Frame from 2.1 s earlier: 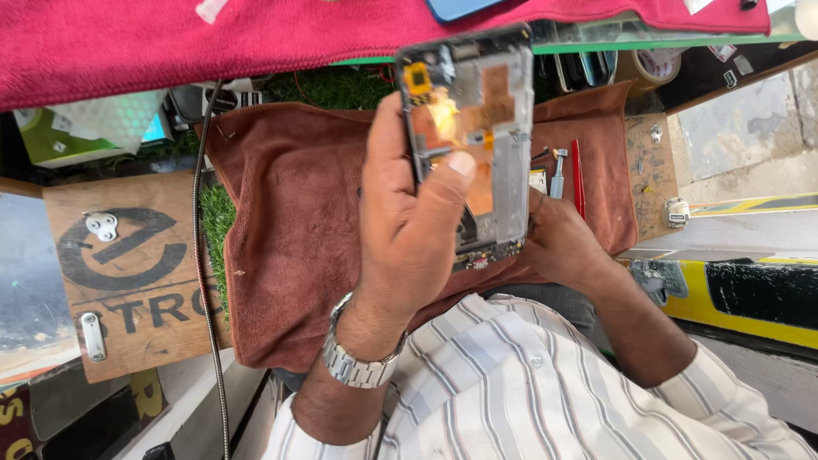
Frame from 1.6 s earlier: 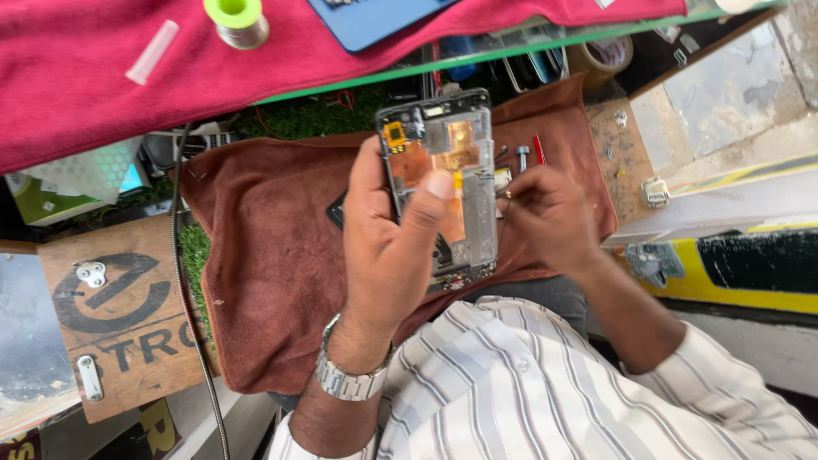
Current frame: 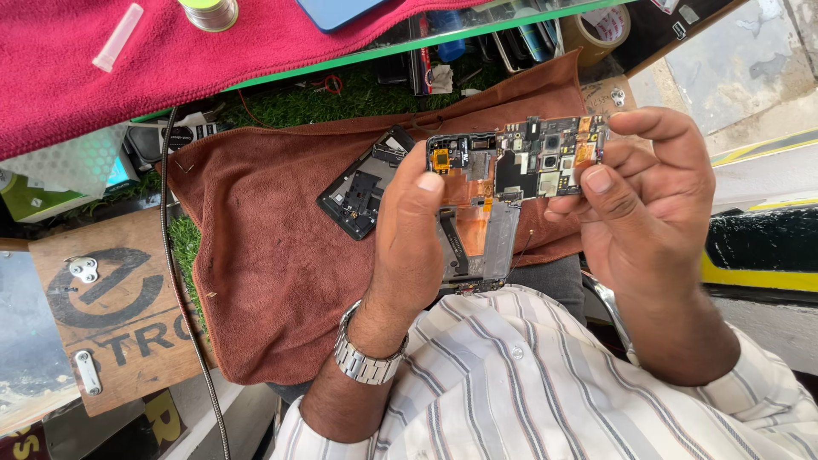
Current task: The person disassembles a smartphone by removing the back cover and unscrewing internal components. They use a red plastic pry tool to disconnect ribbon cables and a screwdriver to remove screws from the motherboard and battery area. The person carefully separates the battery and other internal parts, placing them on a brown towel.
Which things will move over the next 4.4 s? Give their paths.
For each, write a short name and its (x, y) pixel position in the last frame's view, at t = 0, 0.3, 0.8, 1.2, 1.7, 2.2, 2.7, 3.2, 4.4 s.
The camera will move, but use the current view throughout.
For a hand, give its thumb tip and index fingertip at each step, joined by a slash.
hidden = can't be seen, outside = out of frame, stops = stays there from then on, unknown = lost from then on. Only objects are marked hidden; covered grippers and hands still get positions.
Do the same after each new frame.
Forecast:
opened smartphone chassis: (476, 212) (481, 216) (484, 212) (501, 220) (500, 220) (499, 214) (500, 207) (493, 212) (513, 201)
phone motherboard: (551, 157) (568, 153) (522, 166) (521, 162) (512, 169) (501, 172) (500, 167) (488, 166) (515, 178)
left hand: (429, 175)/(470, 160) (440, 182)/(473, 173) (444, 179)/(475, 153) (472, 194)/(500, 158) (473, 211)/(495, 149) (487, 207)/(498, 143) (478, 211)/(495, 144) (476, 192)/(479, 150) (521, 192)/(520, 165)
right hand: (607, 168)/(622, 132) (622, 166)/(641, 152) (570, 177)/(585, 150) (571, 174)/(586, 149) (557, 179)/(568, 156) (545, 182)/(553, 154) (548, 176)/(568, 134) (542, 181)/(552, 156) (559, 174)/(559, 164)

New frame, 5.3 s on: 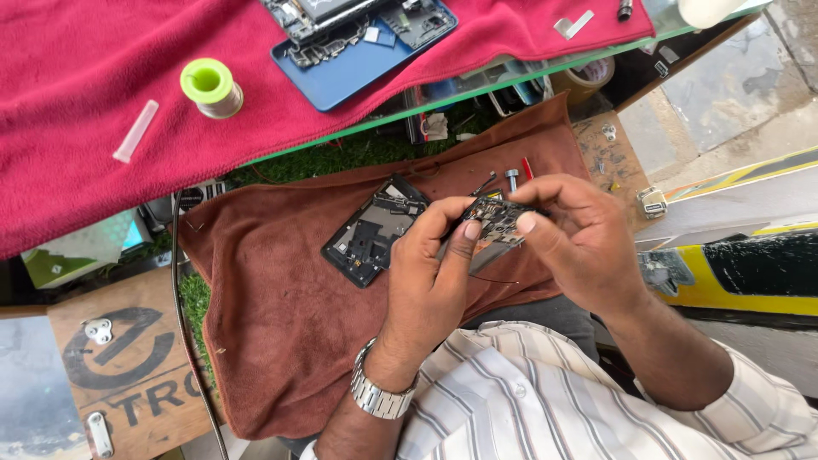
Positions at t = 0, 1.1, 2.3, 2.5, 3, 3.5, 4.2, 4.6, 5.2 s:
opened smartphone chassis: (483, 234) (488, 231) (389, 182) (390, 182) (302, 179) (301, 185) (354, 199) (351, 217) (352, 212)
phone motherboard: (496, 220) (497, 216) (442, 217) (440, 215) (375, 205) (371, 212) (435, 238) (439, 249) (442, 248)
red tweezers: (528, 170) (528, 170) (522, 183) (544, 178) (415, 184) (415, 224) (633, 221) (619, 282) (625, 288)
left hand: (475, 222)/(479, 207) (476, 221)/(481, 202) (466, 227)/(377, 175) (469, 224)/(382, 174) (405, 209)/(296, 170) (398, 216)/(281, 176) (475, 248)/(313, 193) (478, 268)/(302, 227) (482, 268)/(301, 234)
right hand: (520, 215)/(513, 196) (510, 222)/(493, 202) (540, 216)/(543, 201) (546, 197)/(553, 176) (480, 190)/(482, 179) (425, 227)/(441, 187) (645, 227)/(640, 201) (627, 279)/(668, 235) (628, 274)/(666, 239)

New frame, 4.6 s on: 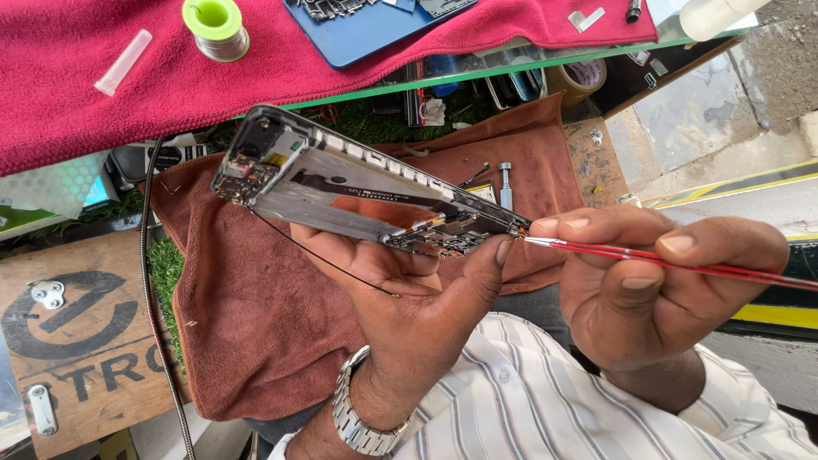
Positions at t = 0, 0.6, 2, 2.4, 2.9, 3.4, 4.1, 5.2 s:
opened smartphone chassis: (358, 192) (359, 187) (369, 183) (369, 181) (370, 181) (366, 179) (366, 181) (374, 184)
red tweezers: (671, 262) (676, 269) (650, 353) (650, 366) (661, 355) (651, 368) (640, 368) (667, 354)
right hand: (642, 274)/(684, 234) (643, 269)/(680, 238) (556, 286)/(615, 287) (552, 287)/(608, 288) (565, 283)/(623, 285) (547, 286)/(595, 288) (550, 288)/(594, 293) (565, 286)/(620, 287)

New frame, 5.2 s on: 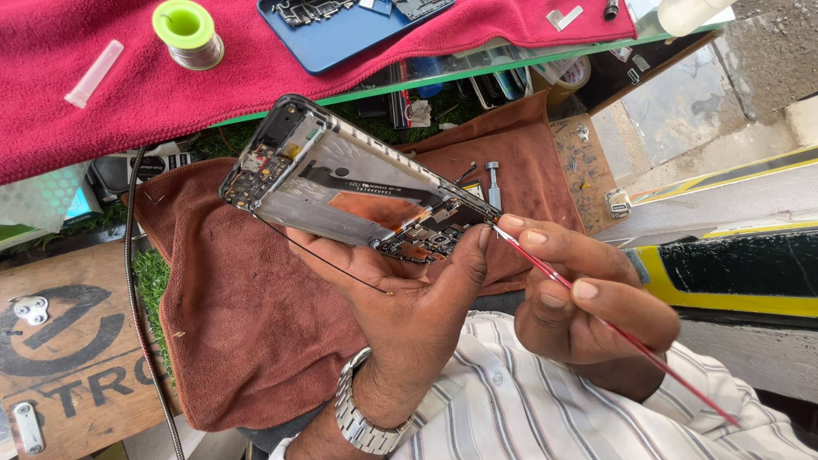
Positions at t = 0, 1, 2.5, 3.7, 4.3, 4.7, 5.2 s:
opened smartphone chassis: (353, 187) (387, 230) (378, 183) (381, 186) (397, 180) (475, 157) (475, 197)
phone motherboard: (429, 231) (450, 246) (445, 228) (450, 220) (459, 219) (469, 223) (419, 230)
red tweezers: (613, 327) (603, 248) (586, 255) (566, 213) (551, 187) (582, 173) (592, 187)
left hand: (472, 241)/(297, 201) (486, 264)/(325, 236) (476, 245)/(318, 205) (469, 232)/(326, 199) (478, 232)/(357, 188) (481, 238)/(414, 171) (443, 232)/(429, 201)
right hand: (542, 277)/(595, 276) (517, 232)/(528, 222) (513, 227)/(524, 218) (506, 228)/(495, 187) (507, 217)/(499, 201) (555, 171)/(552, 171) (612, 172)/(579, 174)

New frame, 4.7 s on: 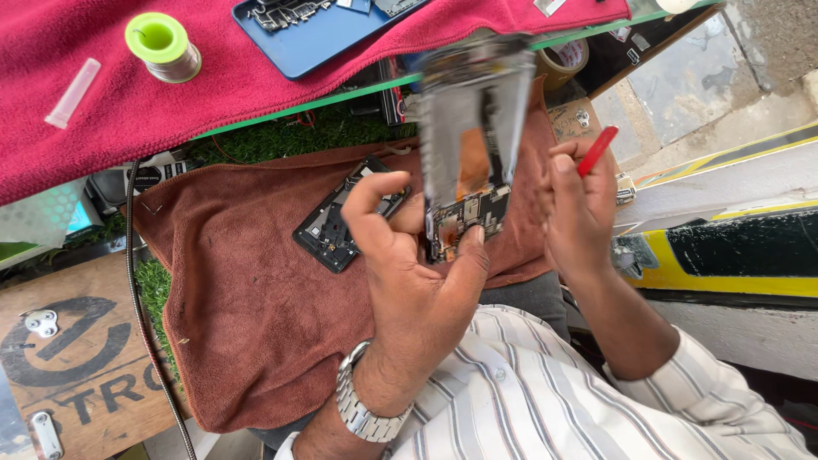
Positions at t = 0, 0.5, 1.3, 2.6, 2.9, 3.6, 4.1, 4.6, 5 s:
opened smartphone chassis: (470, 151) (472, 193) (499, 267) (508, 271) (507, 277) (509, 278) (504, 276) (501, 279) (501, 282)
phone motherboard: (467, 220) (415, 229) (454, 237) (463, 255) (460, 256) (466, 259) (470, 266) (470, 271) (470, 273)
red tweezers: (588, 160) (600, 172) (660, 198) (634, 207) (641, 217) (629, 217) (643, 253) (649, 269) (649, 275)
left hand: (479, 235)/(407, 169) (440, 230)/(424, 199) (476, 247)/(460, 187) (486, 259)/(485, 222) (484, 262)/(487, 234) (491, 265)/(492, 238) (501, 269)/(496, 245) (504, 273)/(493, 254) (502, 274)/(490, 257)
right hand: (559, 159)/(556, 158) (622, 156)/(586, 159) (607, 232)/(619, 197) (568, 238)/(582, 221) (580, 257)/(591, 230) (566, 249)/(581, 231) (566, 264)/(583, 249) (567, 275)/(580, 264) (564, 281)/(576, 267)

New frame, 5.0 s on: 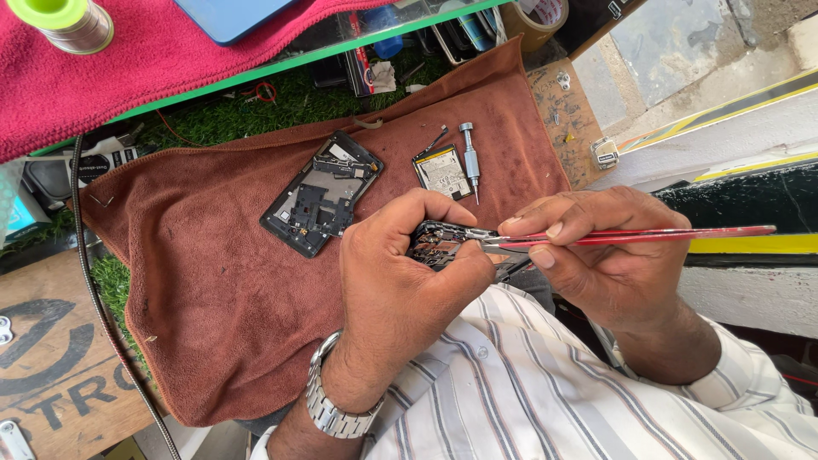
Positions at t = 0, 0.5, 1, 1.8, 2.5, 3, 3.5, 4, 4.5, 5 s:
opened smartphone chassis: (474, 253) (475, 249) (476, 251) (476, 251) (476, 252) (472, 253) (474, 248) (477, 251) (497, 247) (495, 246)
red tweezers: (630, 236) (630, 232) (625, 235) (626, 249) (625, 260) (588, 314) (594, 312) (591, 313) (672, 249) (652, 238)
left hand: (475, 244)/(462, 226) (476, 243)/(463, 222) (476, 244)/(466, 223) (479, 246)/(468, 226) (479, 245)/(469, 229) (476, 245)/(462, 226) (478, 244)/(470, 221) (482, 244)/(470, 222) (468, 225)/(461, 207) (488, 233)/(467, 206)
right hand: (541, 248)/(553, 232) (543, 241)/(556, 233) (541, 247)/(551, 232) (543, 254)/(554, 239) (542, 254)/(551, 252) (522, 289)/(539, 285) (521, 285)/(544, 280) (515, 279)/(543, 278) (610, 225)/(633, 215) (591, 215)/(619, 205)

